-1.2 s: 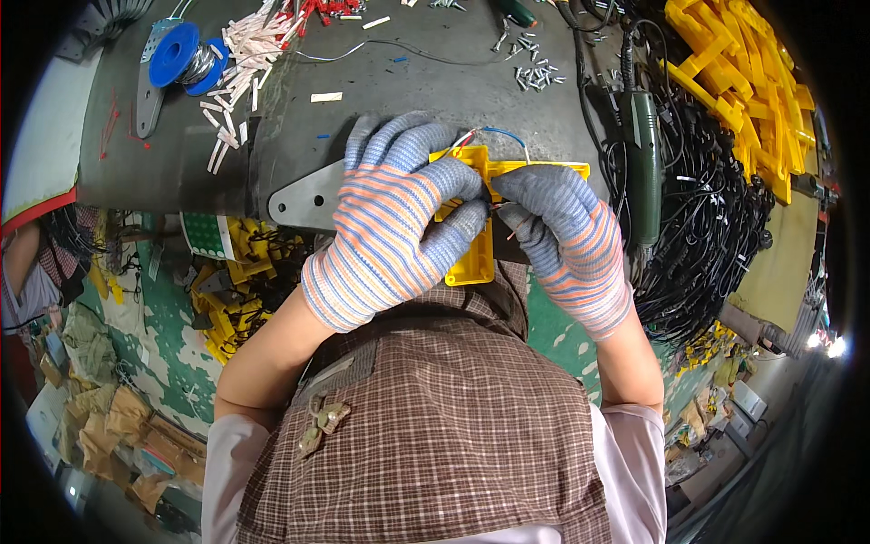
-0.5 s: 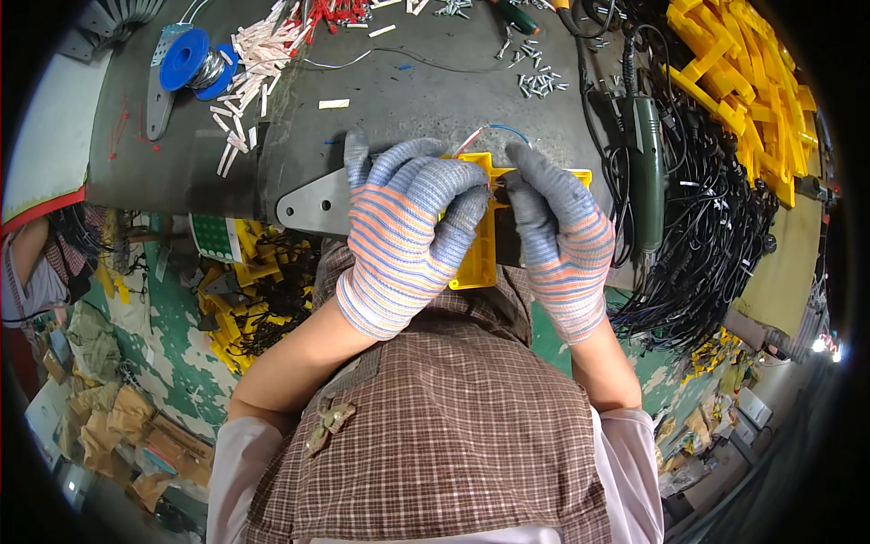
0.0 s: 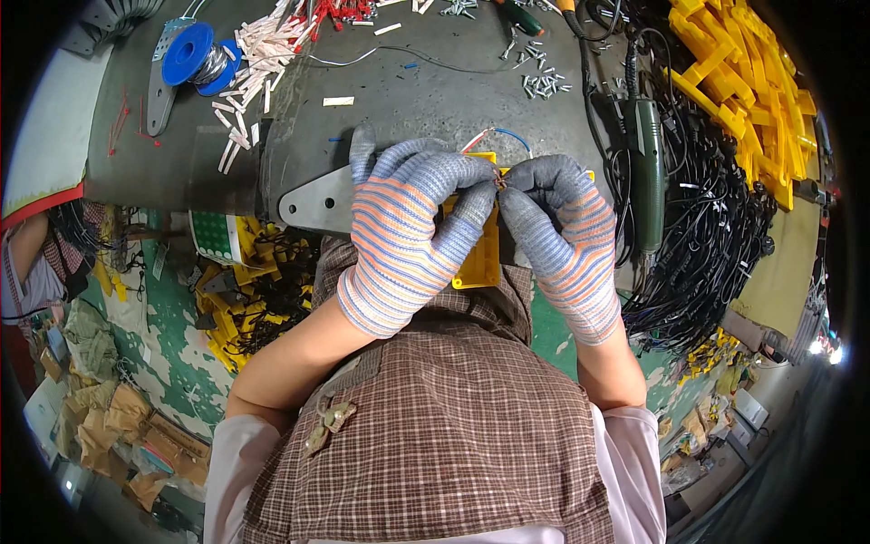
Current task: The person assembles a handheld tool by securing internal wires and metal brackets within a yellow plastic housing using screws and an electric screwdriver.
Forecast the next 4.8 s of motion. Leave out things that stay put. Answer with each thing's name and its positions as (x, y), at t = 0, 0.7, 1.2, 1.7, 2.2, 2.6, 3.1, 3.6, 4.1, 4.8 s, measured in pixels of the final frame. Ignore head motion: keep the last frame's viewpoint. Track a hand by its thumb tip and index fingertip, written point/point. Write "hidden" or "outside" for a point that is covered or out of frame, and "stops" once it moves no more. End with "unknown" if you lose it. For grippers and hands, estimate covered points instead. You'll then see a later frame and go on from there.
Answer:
yellow plastic tool housing with metal blade: (487, 218) (487, 218) (487, 218) (490, 169) (495, 171) (479, 203) (501, 193) (473, 174) (455, 173) (455, 173)
black power cord with blue and brown wires: (502, 181) (503, 184) (507, 199) (516, 186) (512, 169) (507, 172) (533, 226) (558, 157) (562, 161) (551, 189)
left hand: (493, 193)/(483, 180) (484, 205)/(486, 179) (489, 206)/(483, 184) (485, 208)/(487, 186) (489, 212)/(488, 188) (493, 201)/(485, 187) (487, 194)/(485, 180) (462, 186)/(459, 172) (450, 99)/(443, 61) (505, 227)/(519, 195)
right hand: (509, 201)/(508, 187) (505, 207)/(510, 198) (513, 217)/(516, 194) (524, 236)/(517, 211) (519, 205)/(512, 185) (512, 196)/(518, 174) (549, 278)/(564, 259) (572, 192)/(582, 176) (583, 226)/(608, 190) (555, 214)/(555, 184)

